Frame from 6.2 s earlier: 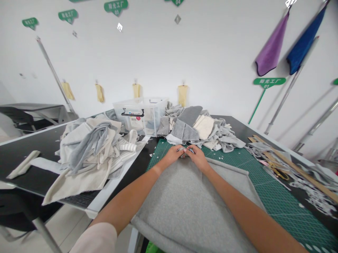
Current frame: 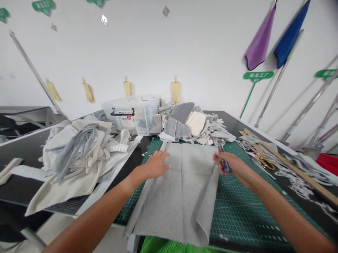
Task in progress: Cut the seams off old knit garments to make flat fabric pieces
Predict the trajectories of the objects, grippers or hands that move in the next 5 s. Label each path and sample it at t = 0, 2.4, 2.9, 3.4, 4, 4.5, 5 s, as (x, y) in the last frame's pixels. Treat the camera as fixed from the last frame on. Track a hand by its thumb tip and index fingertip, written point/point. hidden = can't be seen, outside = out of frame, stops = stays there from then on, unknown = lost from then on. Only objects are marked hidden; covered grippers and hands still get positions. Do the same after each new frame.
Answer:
grey knit fabric panel: (178, 191) (186, 187) (182, 183) (175, 186) (178, 190) stops
small dark thread snips: (224, 162) hidden (196, 159) (162, 141) (164, 143) stops
left hand: (170, 165)/(170, 155) (148, 149)/(150, 149) (143, 145)/(145, 143) (153, 143)/(155, 145) (154, 145)/(156, 144) (155, 145)/(156, 147) (156, 145)/(157, 144)

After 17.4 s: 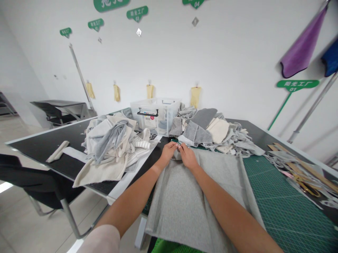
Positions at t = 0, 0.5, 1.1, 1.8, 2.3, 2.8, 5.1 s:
grey knit fabric panel: (198, 196) (198, 196) (198, 196) (198, 196) (198, 195) (198, 195) (215, 191)
left hand: (178, 145)/(179, 147) (177, 144)/(178, 146) (177, 144)/(178, 146) (178, 144)/(178, 146) (177, 144)/(178, 146) (175, 148)/(176, 145) (191, 154)/(193, 153)
right hand: (180, 146)/(179, 149) (179, 146)/(180, 149) (179, 147)/(180, 150) (180, 146)/(179, 150) (182, 144)/(182, 149) (181, 145)/(183, 147) (263, 153)/(260, 158)

